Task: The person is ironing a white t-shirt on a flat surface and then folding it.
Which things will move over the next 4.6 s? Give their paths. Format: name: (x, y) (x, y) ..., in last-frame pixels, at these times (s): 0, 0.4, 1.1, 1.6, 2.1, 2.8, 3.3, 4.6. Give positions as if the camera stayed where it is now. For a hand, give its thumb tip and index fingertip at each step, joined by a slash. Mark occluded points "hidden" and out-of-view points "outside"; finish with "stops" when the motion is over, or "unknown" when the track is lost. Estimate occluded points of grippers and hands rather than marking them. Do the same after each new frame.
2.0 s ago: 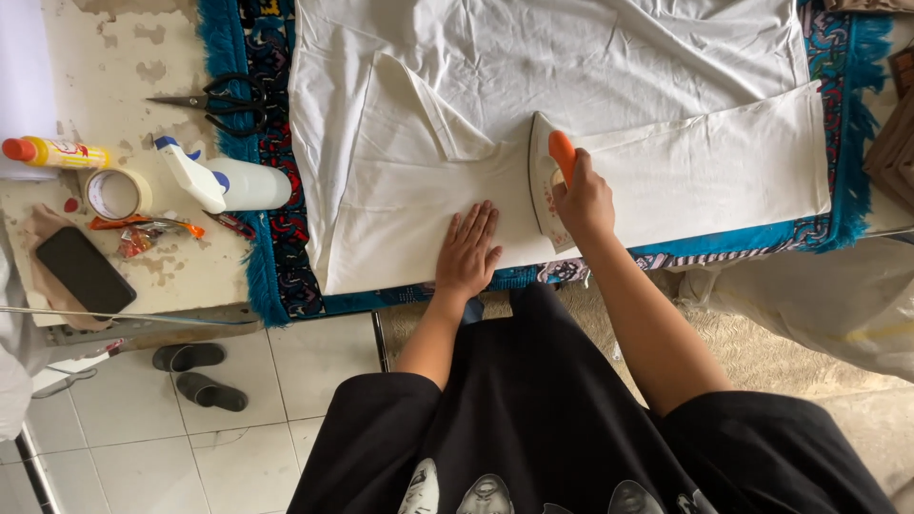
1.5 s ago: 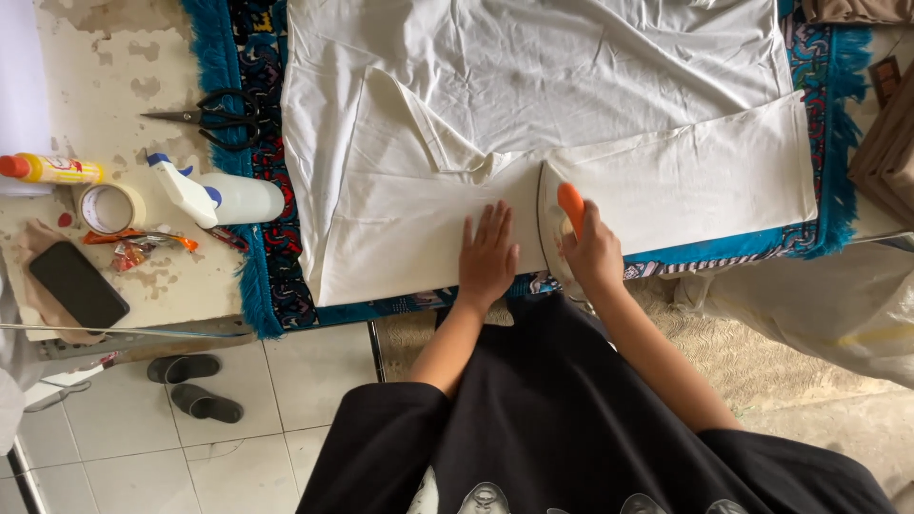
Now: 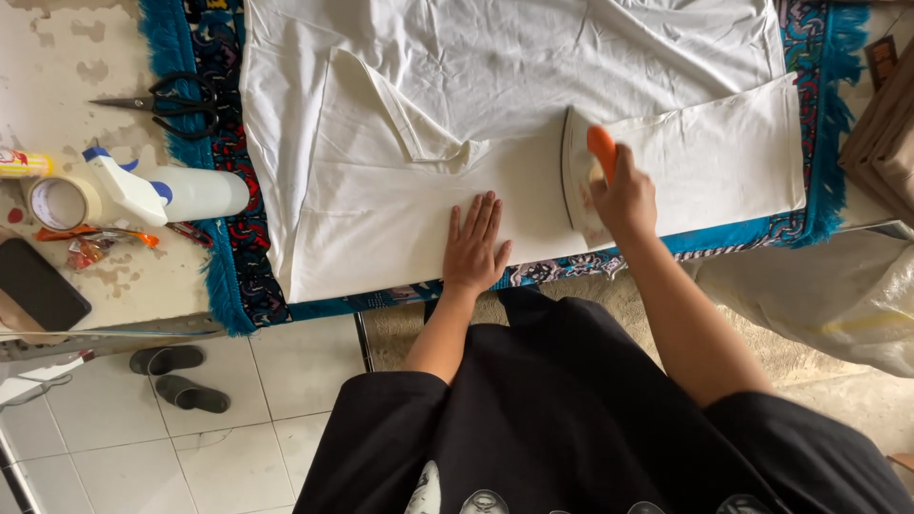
white iron with orange handle: (591, 174) (615, 232) (636, 226) (641, 175) (668, 166) (697, 165) (713, 217) (778, 161)
right hand: (596, 182)/(614, 149) (623, 246)/(640, 213) (647, 244)/(659, 208) (653, 188)/(666, 150) (678, 175)/(694, 142) (706, 172)/(725, 141) (722, 228)/(739, 195) (786, 168)/(811, 137)

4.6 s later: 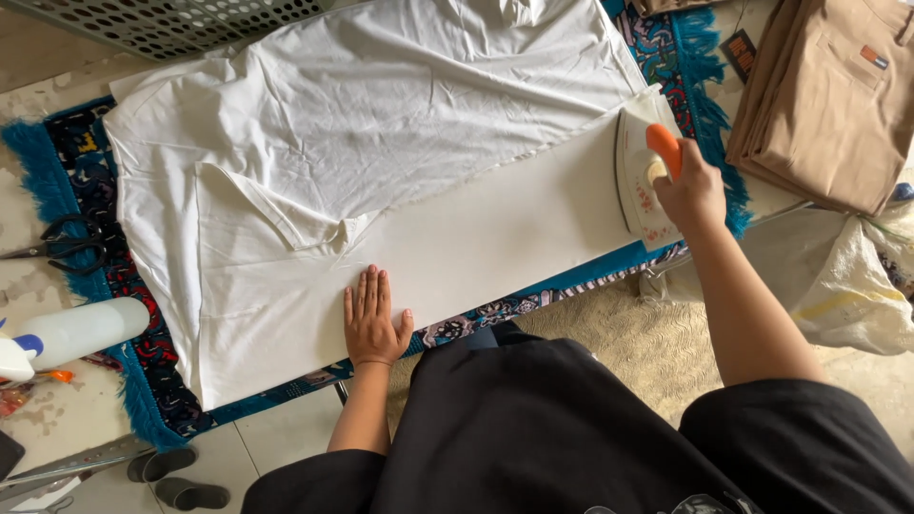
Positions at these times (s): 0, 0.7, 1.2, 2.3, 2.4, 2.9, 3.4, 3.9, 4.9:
white iron with orange handle: (651, 174) (675, 155) (678, 195) (661, 233) (623, 240) (523, 246) (626, 190) (558, 245) (649, 196)
right hand: (660, 180)/(674, 146) (684, 160)/(704, 129) (691, 200)/(704, 167) (668, 235)/(685, 199) (634, 250)/(645, 215) (523, 265)/(526, 233) (629, 192)/(649, 167) (568, 260)/(574, 241) (660, 203)/(676, 183)

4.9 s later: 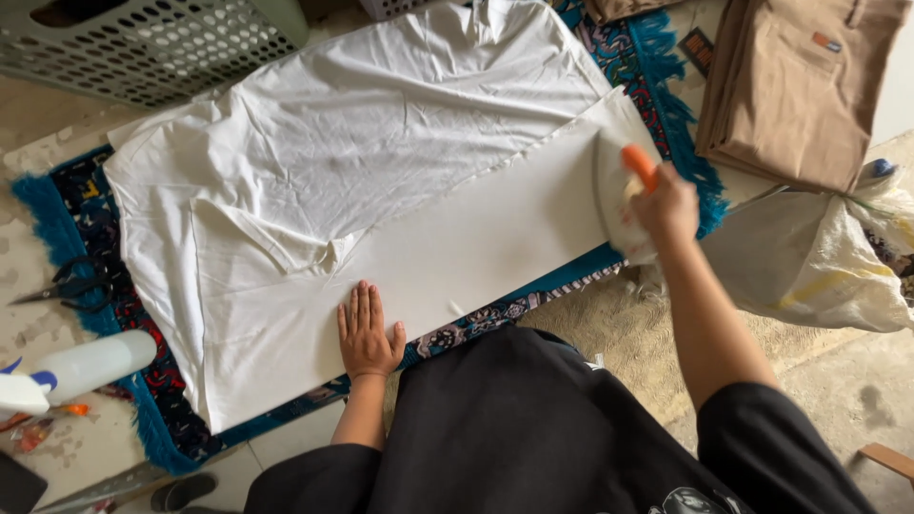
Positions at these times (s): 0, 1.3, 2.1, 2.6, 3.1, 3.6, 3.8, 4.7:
white iron with orange handle: (628, 193) (535, 238) (462, 260) (636, 187) (509, 261) (364, 359) (405, 321) (353, 301)
left hand: (400, 321)/(374, 286) (219, 408)/(191, 391) (221, 409)/(190, 396) (223, 415)/(216, 419) (220, 425)/(225, 421) (225, 430)/(218, 430) (224, 431)/(211, 427) (227, 425)/(220, 424)
right hand: (639, 199)/(653, 178) (539, 247)/(548, 225) (471, 272)/(471, 248) (644, 190)/(648, 174) (510, 270)/(513, 246) (389, 373)/(379, 360) (427, 331)/(414, 318) (370, 297)/(358, 298)

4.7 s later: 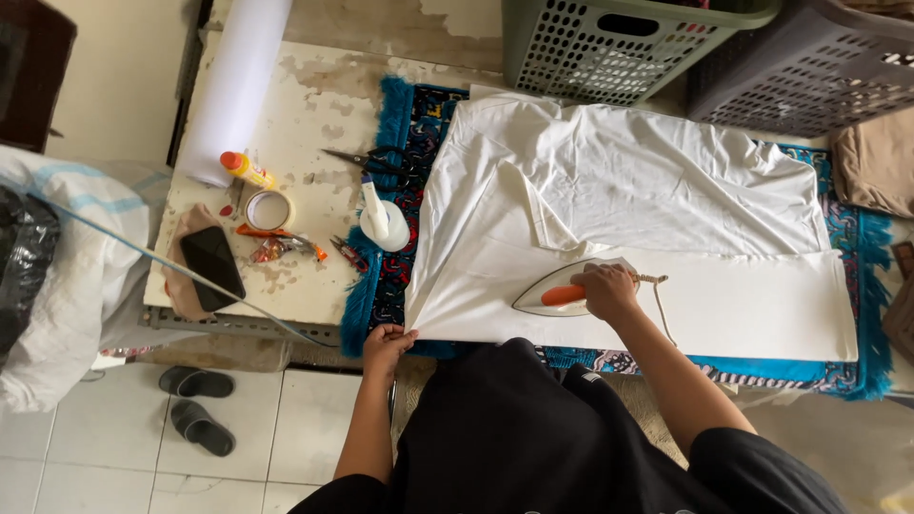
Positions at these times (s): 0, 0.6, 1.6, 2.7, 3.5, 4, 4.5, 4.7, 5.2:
white iron with orange handle: (571, 290) (501, 303) (504, 314) (467, 321) (521, 331) (465, 318) (512, 326) (604, 332) (519, 329)
right hand: (592, 294)/(576, 290) (513, 314)/(507, 303) (515, 322)/(514, 308) (481, 328)/(479, 318) (534, 343)/(534, 334) (477, 327)/(478, 317) (523, 338)/(527, 324) (613, 341)/(623, 329) (503, 339)/(531, 342)

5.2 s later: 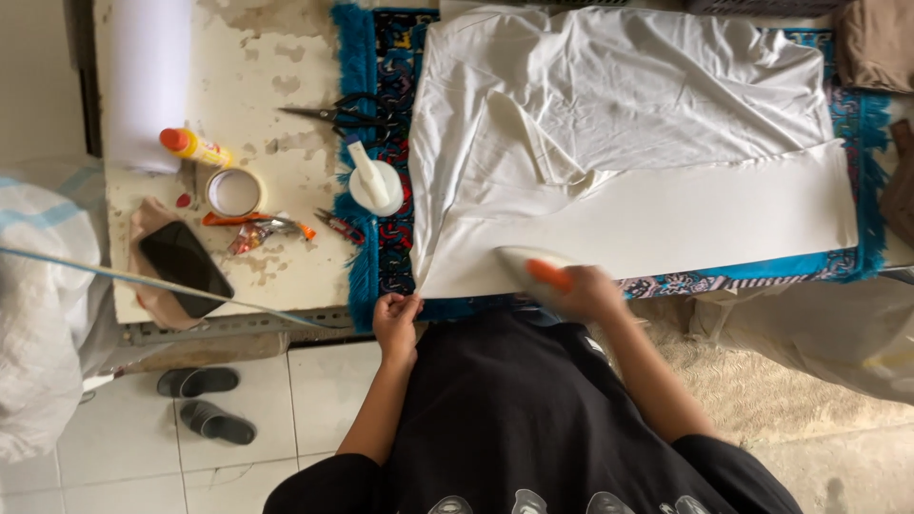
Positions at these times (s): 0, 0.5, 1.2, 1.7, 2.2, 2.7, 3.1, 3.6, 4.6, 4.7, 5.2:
white iron with orange handle: (547, 278) (647, 247) (610, 271) (708, 273) (453, 297) (350, 312) (319, 291) stops
left hand: (417, 296)/(401, 299) (417, 295)/(400, 296) (412, 299)/(394, 298) (424, 284)/(398, 292) (473, 344)/(456, 334) (383, 332)/(355, 337) (337, 314)/(304, 317) (336, 317)/(279, 332) (524, 153)/(495, 188) (516, 158)/(487, 188) (500, 239)/(478, 243)
right hand: (533, 291)/(558, 288) (659, 252)/(668, 244) (618, 286)/(622, 278) (705, 278)/(719, 267) (489, 343)/(481, 324) (412, 352)/(384, 327) (549, 307)/(543, 298) (560, 215)/(570, 186) (589, 210)/(582, 205) (601, 219)/(595, 210) (597, 233)/(597, 225)

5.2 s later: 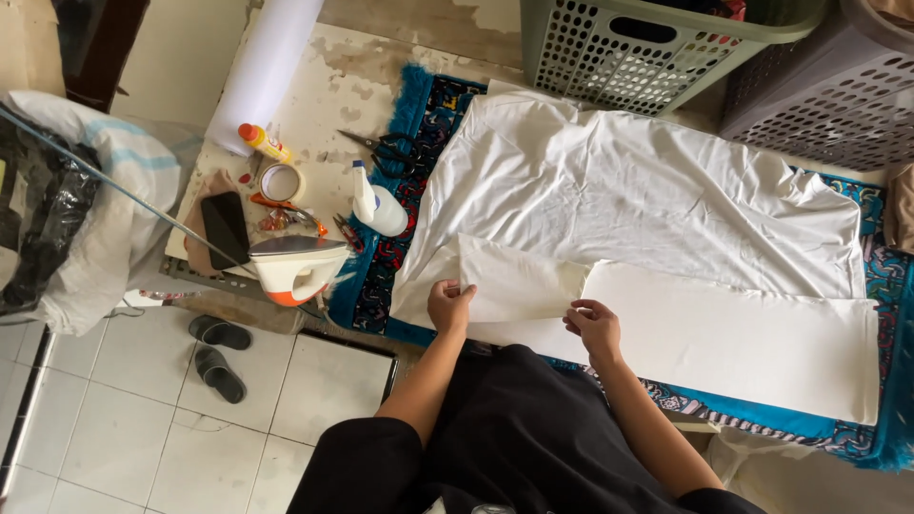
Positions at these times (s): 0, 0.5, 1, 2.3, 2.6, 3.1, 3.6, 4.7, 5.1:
left hand: (477, 287)/(457, 285) (512, 284)/(509, 250) (414, 299)/(384, 301) (396, 300)/(409, 289) (387, 313)/(398, 301) (390, 330)/(397, 325) (531, 325)/(527, 296) (479, 319)/(446, 302) (615, 307)/(620, 282)
right hand: (568, 311)/(572, 305) (548, 294)/(567, 263) (661, 351)/(693, 346) (850, 398)/(857, 403) (869, 424)/(873, 431) (846, 439)/(847, 439) (776, 374)/(815, 364) (770, 424)/(803, 432) (843, 246)/(847, 226)

